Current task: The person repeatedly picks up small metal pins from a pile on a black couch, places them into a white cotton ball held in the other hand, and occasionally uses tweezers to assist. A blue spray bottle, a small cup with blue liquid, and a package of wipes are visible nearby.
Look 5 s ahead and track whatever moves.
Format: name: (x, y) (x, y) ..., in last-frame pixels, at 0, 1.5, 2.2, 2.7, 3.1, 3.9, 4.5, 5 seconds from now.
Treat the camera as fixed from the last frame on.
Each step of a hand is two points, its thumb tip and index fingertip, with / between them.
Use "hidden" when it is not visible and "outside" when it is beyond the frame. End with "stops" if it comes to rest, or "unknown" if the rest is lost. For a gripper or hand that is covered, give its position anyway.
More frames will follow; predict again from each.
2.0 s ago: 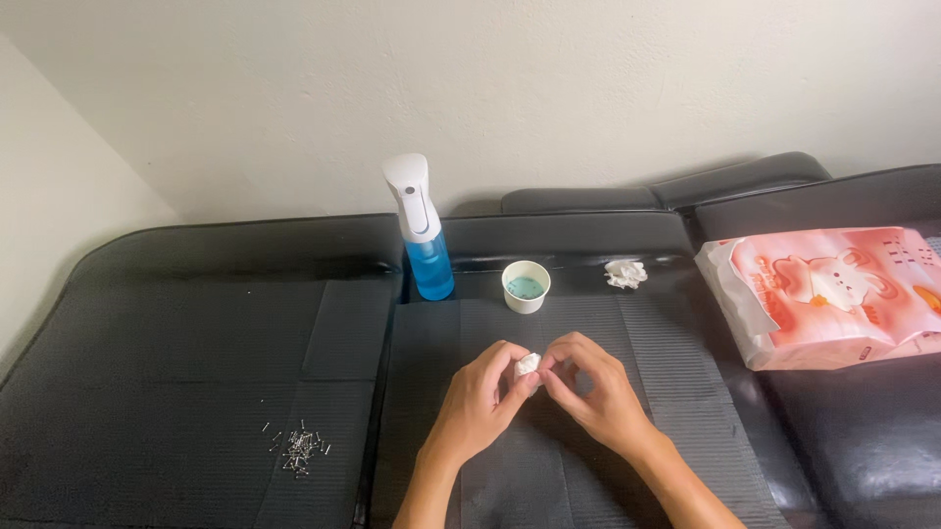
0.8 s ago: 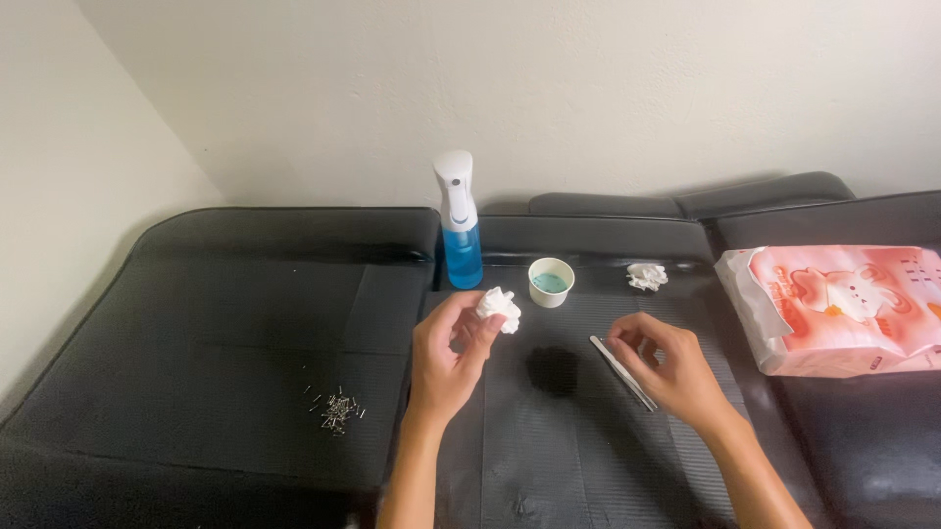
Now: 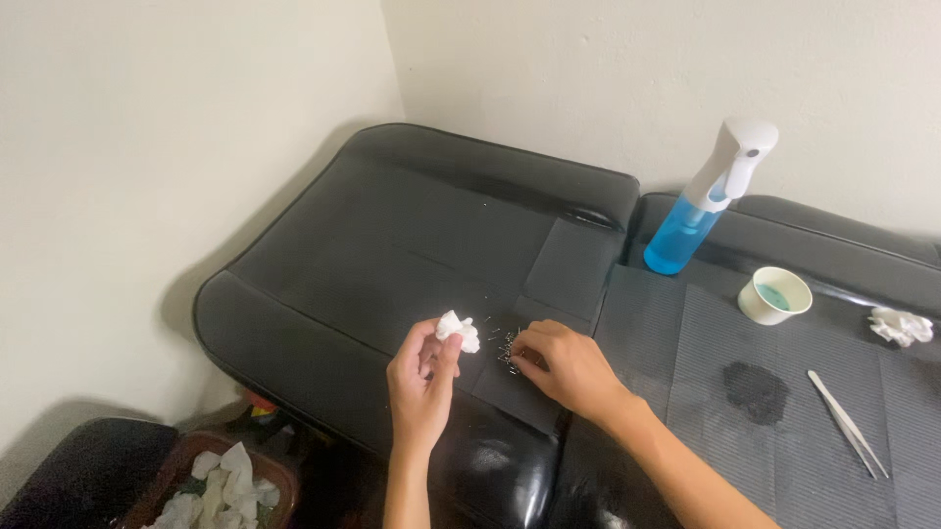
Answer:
crumpled white tissue wad: (457, 331) (774, 316) (769, 314) (768, 314) (764, 314) (751, 321) stops
metal tweezers: (847, 423) hidden (821, 262) (791, 263) (818, 345) (846, 423) hidden hidden
small metal pin: hidden hidden hidden hidden (779, 369) (770, 392) stops
left hand: (452, 337)/(456, 331) (781, 316)/(760, 308) (776, 319)/(764, 313) (772, 319)/(762, 316) (769, 322)/(760, 316) (756, 325)/(744, 318) stops
right hand: (518, 357)/(519, 362) (857, 388)/(859, 388) (814, 259)/(829, 265) (780, 266)/(799, 271) (815, 347)/(820, 349) (839, 415)/(852, 372) (844, 367)/(829, 373) (839, 368)/(826, 377)

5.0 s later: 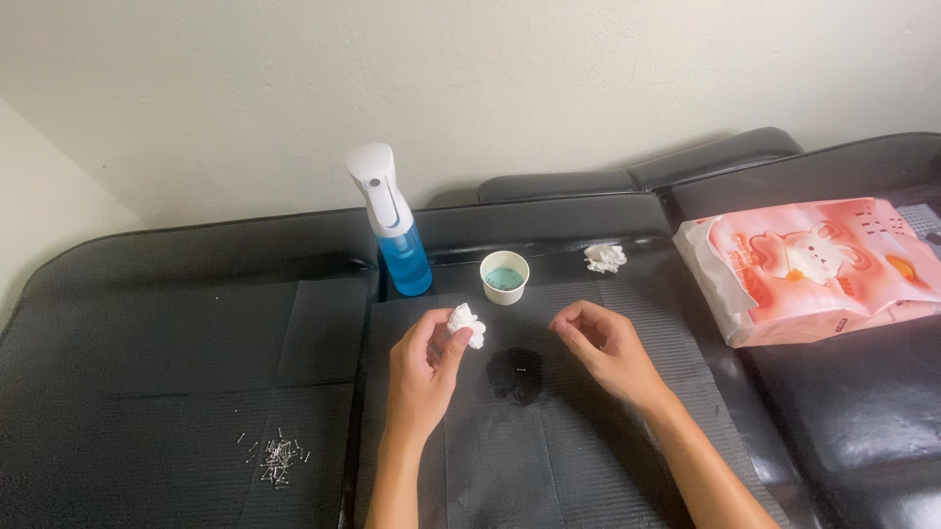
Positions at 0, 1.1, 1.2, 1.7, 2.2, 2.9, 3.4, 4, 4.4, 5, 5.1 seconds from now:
crumpled white tissue wad: (466, 325) (469, 326) (470, 327) (475, 329) (505, 347) (513, 350) stops
small metal pin: (520, 370) hidden hidden hidden (522, 344) hidden hidden hidden hidden hidden hidden
left hand: (467, 330)/(466, 326) (471, 329)/(465, 322) (472, 328)/(468, 321) (479, 335)/(475, 334) (507, 352)/(507, 346) (522, 357)/(519, 359) (520, 359)/(513, 360) stops
right hand: (559, 324)/(556, 335) (524, 372)/(522, 364) (523, 375)/(523, 371) (517, 373)/(524, 372) (526, 346)/(523, 356) (530, 349)/(531, 356) (529, 355)/(528, 359) (532, 351)/(531, 358) (530, 354)/(530, 360) (533, 349)/(532, 357) (535, 348)/(535, 353)

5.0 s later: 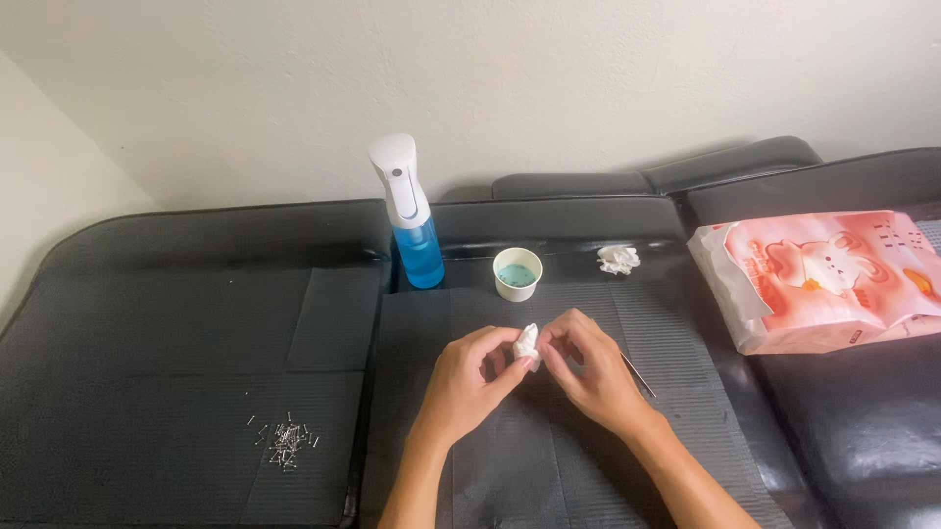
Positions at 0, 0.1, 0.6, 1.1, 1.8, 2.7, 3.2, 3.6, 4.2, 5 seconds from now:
small metal pin: hidden hidden hidden hidden hidden hidden (538, 344) (543, 340) (541, 345) (531, 419)
left hand: (530, 360)/(529, 354) (529, 360)/(528, 354) (530, 360)/(530, 354) (530, 355)/(524, 355) (527, 354)/(523, 353) (527, 354)/(519, 355) (522, 347)/(518, 347) (519, 346)/(514, 349) (519, 344)/(516, 344) (513, 337)/(508, 332)
right hand: (544, 344)/(542, 352) (546, 343)/(545, 348) (548, 340)/(547, 347) (541, 347)/(540, 352) (541, 348)/(540, 353) (539, 349)/(540, 354) (547, 343)/(547, 349) (551, 340)/(552, 348) (550, 334)/(550, 336) (537, 423)/(540, 420)

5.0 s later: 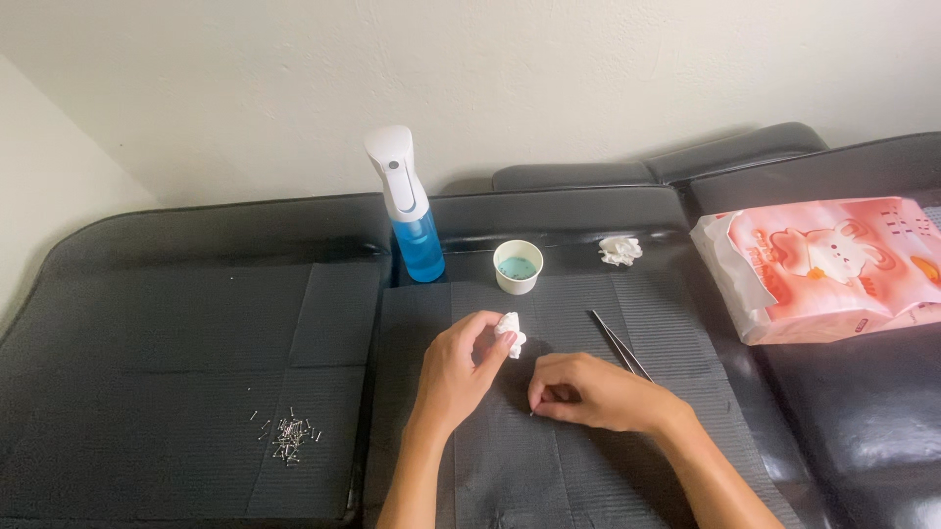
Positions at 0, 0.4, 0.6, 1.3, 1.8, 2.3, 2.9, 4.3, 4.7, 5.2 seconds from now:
crumpled white tissue wad: (510, 332) (533, 342) (525, 340) (522, 337) (525, 338) (525, 339) (528, 339) (499, 315) (425, 346) (195, 460)
small metal pin: (532, 413) (535, 392) (536, 378) (541, 336) hidden hidden hidden (551, 331) (498, 354) hidden
left hand: (513, 331)/(509, 326) (536, 351)/(532, 342) (534, 349)/(522, 347) (526, 343)/(518, 343) (532, 347)/(523, 344) (535, 348)/(523, 347) (535, 346)/(525, 345) (503, 324)/(498, 316) (422, 353)/(427, 340) (186, 473)/(203, 455)
right hand: (538, 417)/(541, 413) (545, 346)/(543, 346) (541, 343)/(539, 348) (549, 335)/(550, 339) (545, 341)/(543, 346) (543, 342)/(542, 345) (548, 340)/(546, 344) (562, 326)/(561, 333) (509, 351)/(510, 356) (293, 437)/(298, 441)

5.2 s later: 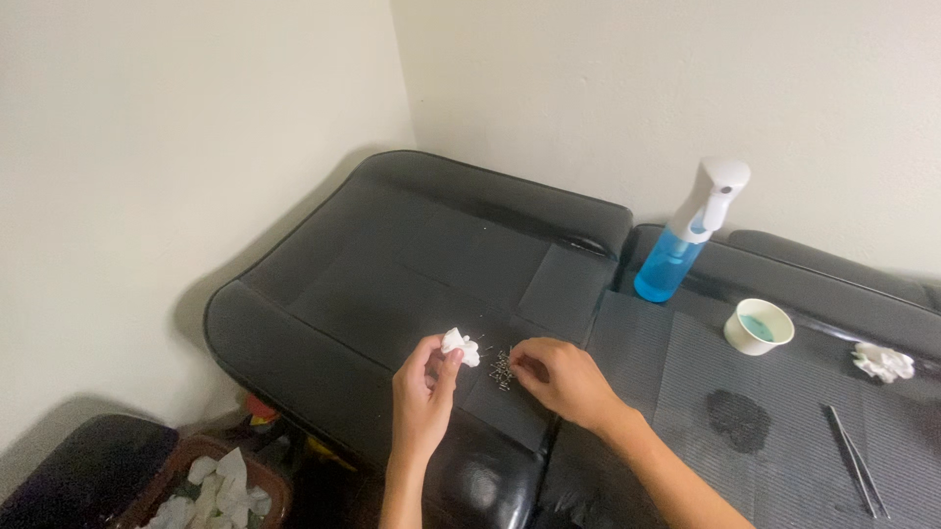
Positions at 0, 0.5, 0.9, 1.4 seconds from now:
crumpled white tissue wad: (460, 347) (548, 357) (775, 345) (728, 344)
metal tweezers: (856, 460) (856, 460) (865, 462) (911, 386)
left hand: (457, 352)/(461, 347) (545, 360)/(548, 352) (779, 352)/(770, 349) (728, 350)/(722, 347)
right hand: (515, 369)/(517, 375) (623, 374)/(616, 371) (846, 443)/(881, 473) (888, 383)/(883, 404)

